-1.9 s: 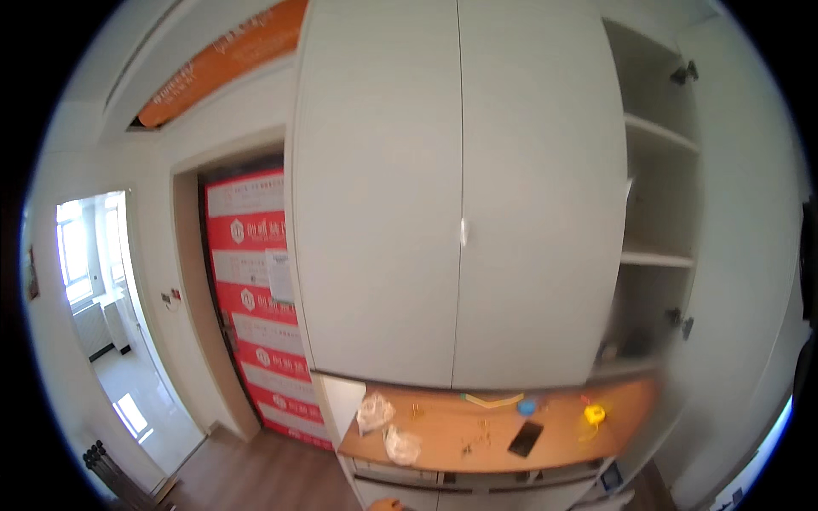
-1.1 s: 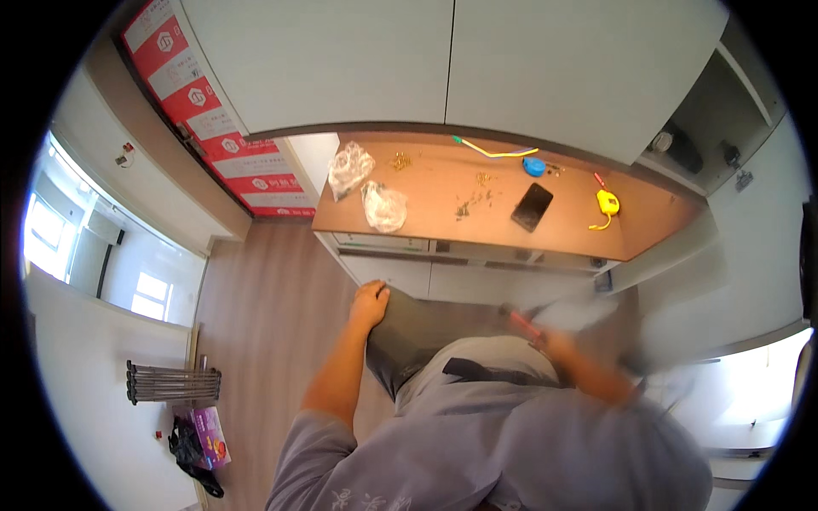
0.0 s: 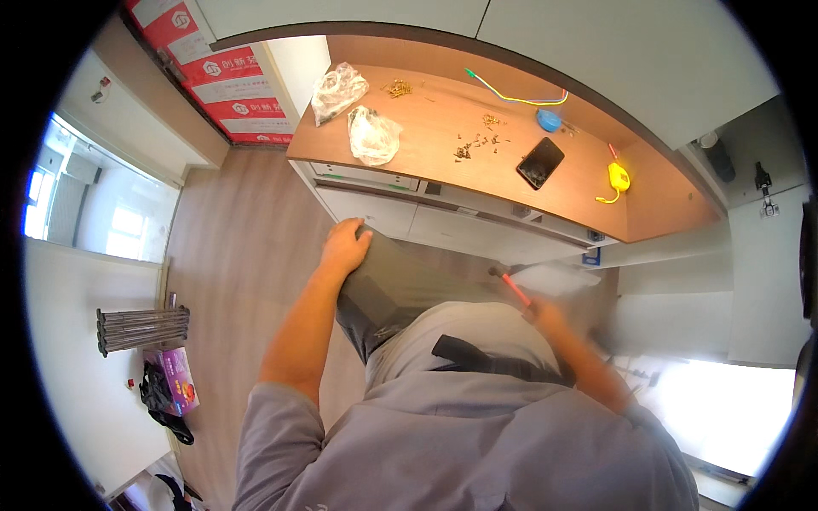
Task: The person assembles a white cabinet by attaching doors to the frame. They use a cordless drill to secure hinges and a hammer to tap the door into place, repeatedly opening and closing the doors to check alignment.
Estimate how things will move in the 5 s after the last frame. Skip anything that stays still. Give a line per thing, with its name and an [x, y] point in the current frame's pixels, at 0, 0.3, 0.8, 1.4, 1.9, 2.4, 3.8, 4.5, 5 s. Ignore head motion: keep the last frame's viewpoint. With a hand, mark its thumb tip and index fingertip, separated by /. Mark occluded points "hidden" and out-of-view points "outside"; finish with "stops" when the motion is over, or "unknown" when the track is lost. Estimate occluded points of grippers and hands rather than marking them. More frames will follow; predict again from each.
claw hammer with red and black handle: [516, 290] [516, 286] [517, 291] [511, 286] [501, 283] [507, 289] [567, 261] [569, 275] [573, 270]
left hand: [367, 232]/[361, 218] [451, 146]/[442, 83] [470, 115]/[466, 36] [472, 117]/[464, 43] [489, 125]/[480, 50] [581, 172]/[579, 108] [505, 75]/[439, 34] [504, 67]/[438, 27] [515, 94]/[463, 45]
right hand: [523, 313]/[529, 306] [522, 311]/[529, 304] [520, 311]/[526, 307] [515, 308]/[521, 303] [507, 303]/[512, 296] [513, 309]/[517, 303] [568, 269]/[571, 265] [569, 297]/[572, 290] [575, 293]/[576, 287]

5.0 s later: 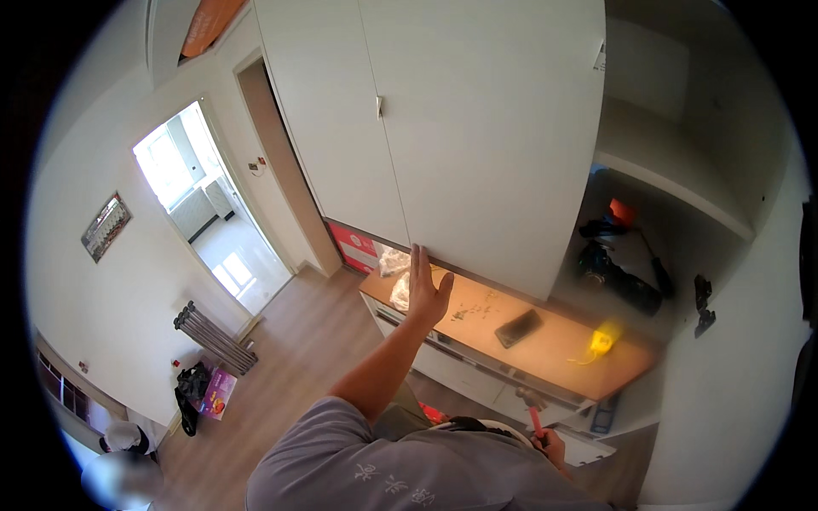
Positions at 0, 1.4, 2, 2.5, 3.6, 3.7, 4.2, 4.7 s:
claw hammer with red and black handle: [536, 419] [531, 402] [527, 401] [529, 400] [546, 412] [548, 419] [607, 391] [618, 285]
left hand: [449, 276]/[421, 248] outside [413, 24]/[362, 10] [434, 39]/[378, 20] [563, 248]/[564, 200] [557, 256]/[559, 209] [483, 313]/[488, 279] [406, 396]/[400, 382]
right hand: [531, 438]/[537, 434] [530, 427]/[533, 426] [527, 425]/[530, 424] [531, 427]/[534, 427] [543, 430]/[546, 430] [540, 433]/[544, 433] [588, 405]/[595, 394] [605, 337]/[618, 306]

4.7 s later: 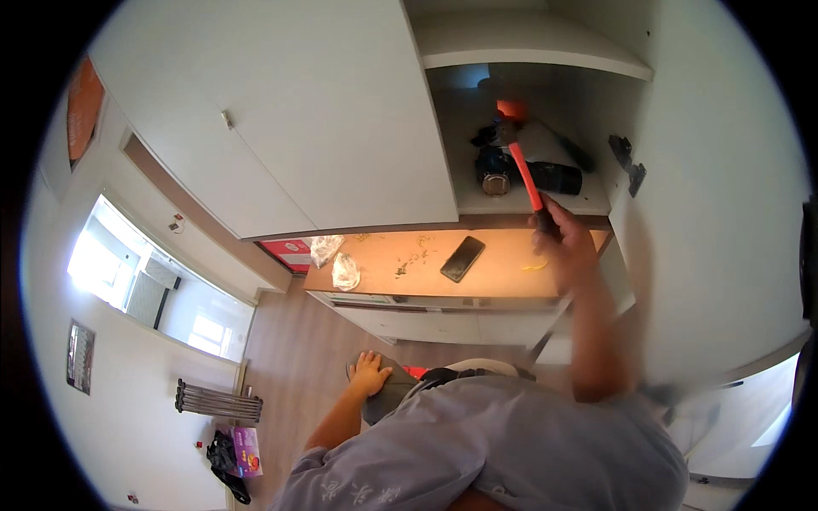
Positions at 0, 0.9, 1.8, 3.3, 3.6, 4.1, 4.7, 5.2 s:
claw hammer with red and black handle: [527, 178] hidden [458, 177] hidden hidden hidden hidden hidden
white cabinet door with label on its face: [722, 217] [722, 217] [722, 217] [603, 20] [554, 1] [558, 5] outside outside
left hand: [390, 367]/[379, 357] [383, 359]/[379, 352] [381, 356]/[379, 350] [394, 349]/[390, 345] [394, 351]/[389, 347] [394, 345]/[389, 343] [398, 353]/[396, 350] [402, 349]/[400, 347]
right hand: [536, 233]/[537, 198] [479, 132]/[479, 132] [526, 175]/[527, 152] [534, 298]/[522, 317] [505, 231]/[502, 260] [500, 214]/[497, 246] [496, 229]/[494, 241] [521, 212]/[509, 186]

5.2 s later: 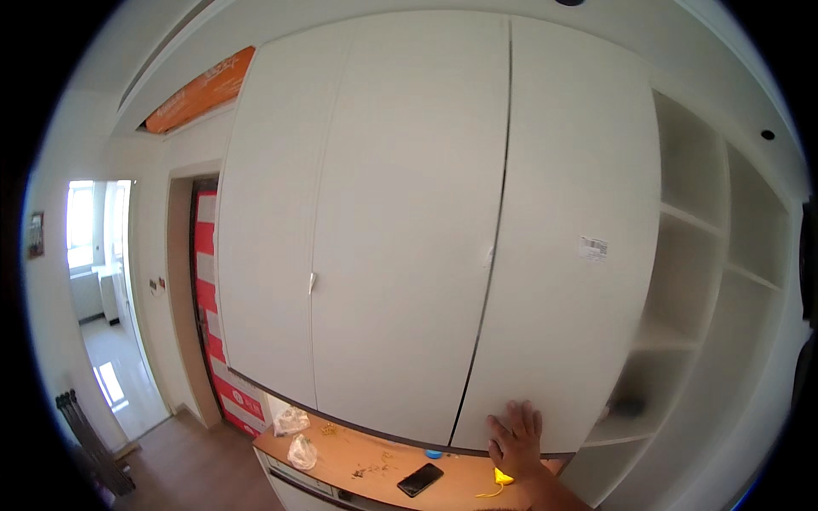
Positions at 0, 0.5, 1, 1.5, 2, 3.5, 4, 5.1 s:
left hand: outside outside outside outside outside outside outside [462, 415]/[459, 388]
right hand: [494, 442]/[491, 422] [487, 446]/[486, 422] [483, 475]/[483, 454] [540, 460]/[561, 445] [530, 470]/[550, 455] [538, 467]/[560, 453] [552, 465]/[576, 447] [559, 469]/[574, 451]

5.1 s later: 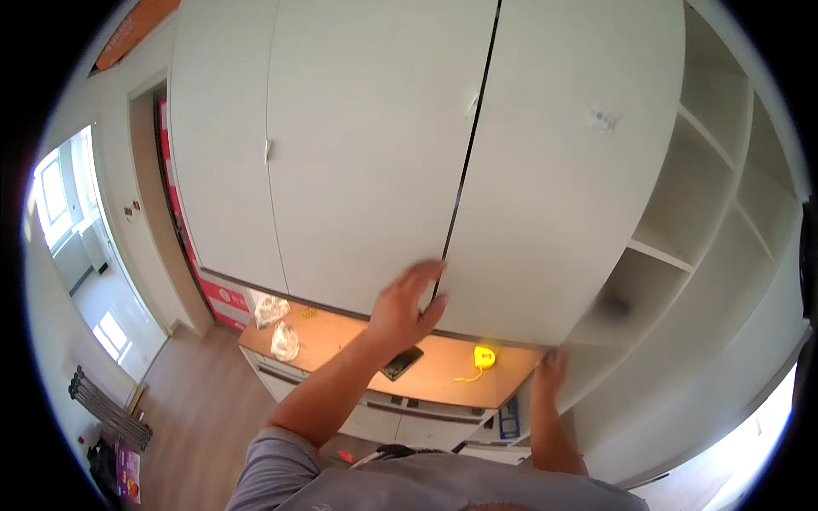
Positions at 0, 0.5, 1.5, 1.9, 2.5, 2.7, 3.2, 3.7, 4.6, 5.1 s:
screwdriver with teal handle: hidden hidden hidden hidden [525, 278] [525, 278] [525, 278] [519, 276] [367, 248] [357, 247]
white cabinet door with label on its edge: [368, 141] [376, 86] [197, 175] [191, 200] [175, 210] [178, 214] [172, 192] [159, 172] [151, 174] [147, 169]
white cabinet door with label on its face: [569, 166] [569, 166] [569, 166] [550, 206] [653, 313] [662, 318] [613, 346] stops
left hand: [442, 297]/[439, 265] [470, 118]/[447, 126] [224, 359]/[212, 339] [205, 358]/[203, 349] [187, 371]/[184, 358] [183, 372]/[179, 360] [200, 362]/[189, 353] [212, 367]/[200, 357] stops
right hand: [539, 363]/[555, 346] [529, 367]/[550, 346] [452, 350]/[444, 334] [430, 326]/[432, 310] [589, 437]/[573, 423] [600, 436]/[574, 422] [438, 358]/[441, 343] [521, 282]/[529, 276] [383, 255]/[385, 245] [372, 254]/[374, 245]

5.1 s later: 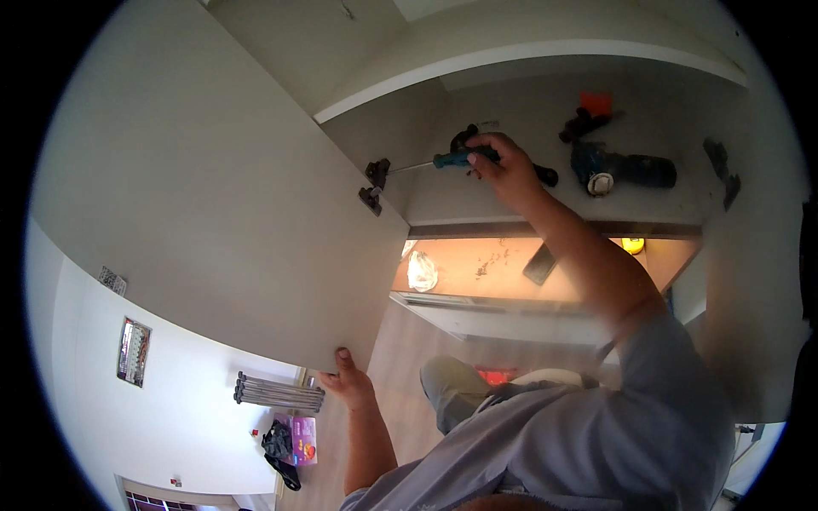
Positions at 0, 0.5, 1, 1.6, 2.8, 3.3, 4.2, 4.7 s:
white cabinet door with label on its edge: [204, 204] [207, 199] [210, 199] [192, 157] [214, 159] [214, 172] [245, 156] [374, 12]
left hand: [340, 348]/[329, 338] [342, 349]/[322, 338] [341, 351]/[327, 340] [352, 341]/[338, 333] [359, 346]/[345, 340] [363, 352]/[346, 347] [393, 349]/[371, 338] [521, 318]/[489, 272]
right hand: [471, 158]/[470, 148] [468, 160]/[468, 148] [468, 142]/[474, 146] unknown

